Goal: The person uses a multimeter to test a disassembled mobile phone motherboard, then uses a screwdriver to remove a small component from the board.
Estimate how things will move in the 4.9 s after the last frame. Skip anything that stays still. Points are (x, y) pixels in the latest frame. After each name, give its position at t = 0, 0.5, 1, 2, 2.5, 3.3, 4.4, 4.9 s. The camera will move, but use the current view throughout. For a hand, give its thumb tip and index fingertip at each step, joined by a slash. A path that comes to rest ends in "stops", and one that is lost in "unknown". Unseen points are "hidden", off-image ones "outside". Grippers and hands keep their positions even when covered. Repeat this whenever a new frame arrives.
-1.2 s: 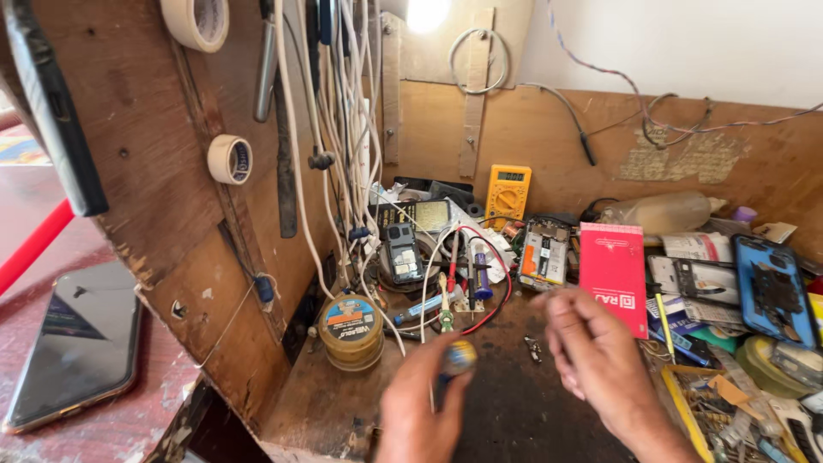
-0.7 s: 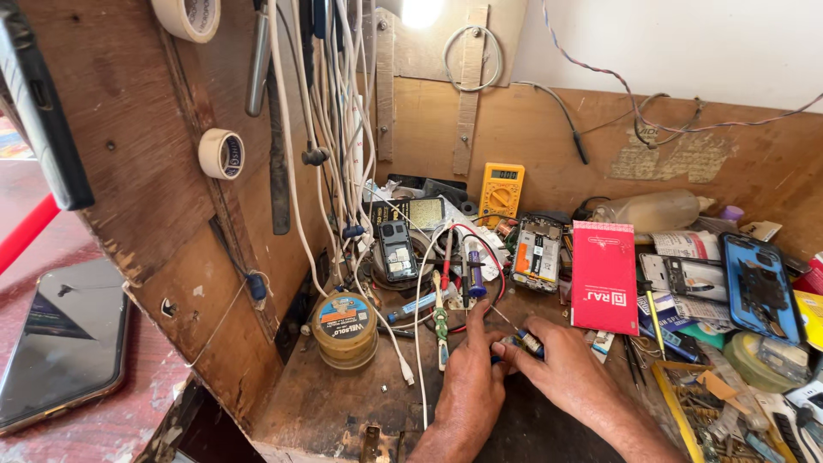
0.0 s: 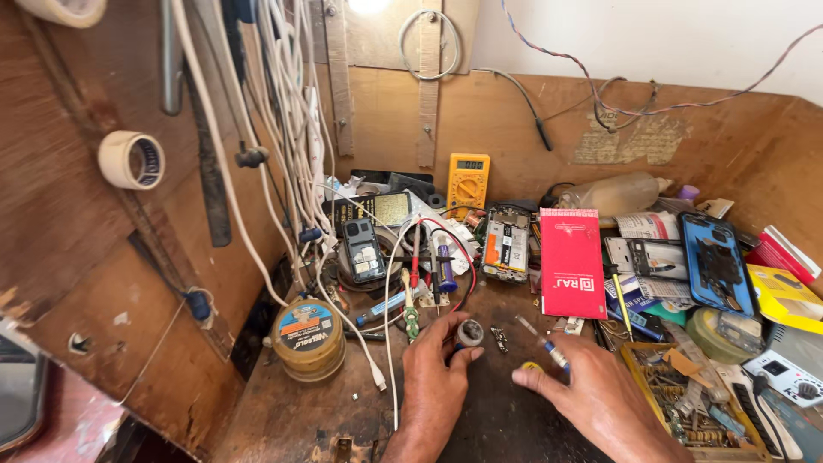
small round paste jar: (469, 334) (471, 343) (476, 345) (476, 346) (459, 331) (440, 334) stops
small yellow and blue jar lid: (530, 368) hidden hidden hidden (538, 377) (538, 377) (555, 354) (532, 318)
blue-handled screwdriver: (548, 346) (531, 360) (528, 369) (529, 371) (542, 361) (570, 361) (570, 366) (574, 328)
left hand: (470, 353)/(467, 313) (470, 352)/(470, 318) (467, 358)/(475, 313) (466, 360)/(476, 316) (469, 344)/(453, 322) (519, 345)/(498, 319) (501, 344)/(493, 339) (508, 327)/(506, 318)
right hand: (520, 371)/(547, 342) (522, 369)/(515, 346) (517, 375)/(509, 350) (519, 374)/(515, 359) (570, 367)/(549, 359) (586, 376)/(575, 361) (545, 358)/(588, 330) (551, 314)/(563, 308)

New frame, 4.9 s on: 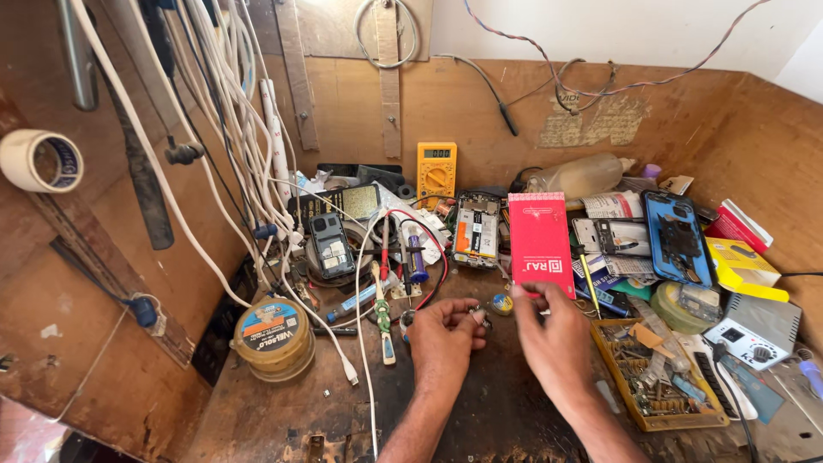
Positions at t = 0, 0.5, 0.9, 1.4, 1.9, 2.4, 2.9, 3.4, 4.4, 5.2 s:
blue-handled screwdriver: (541, 309) (538, 340) (535, 346) (532, 347) (530, 353) (536, 352) (531, 354) stops
right hand: (518, 297)/(530, 290) (539, 346)/(537, 326) (535, 355)/(533, 334) (530, 357)/(530, 335) (534, 370)/(523, 343) (539, 367)/(533, 344) (533, 371)/(525, 346) (534, 370)/(527, 345) (542, 353)/(535, 339) (529, 360)/(529, 342)

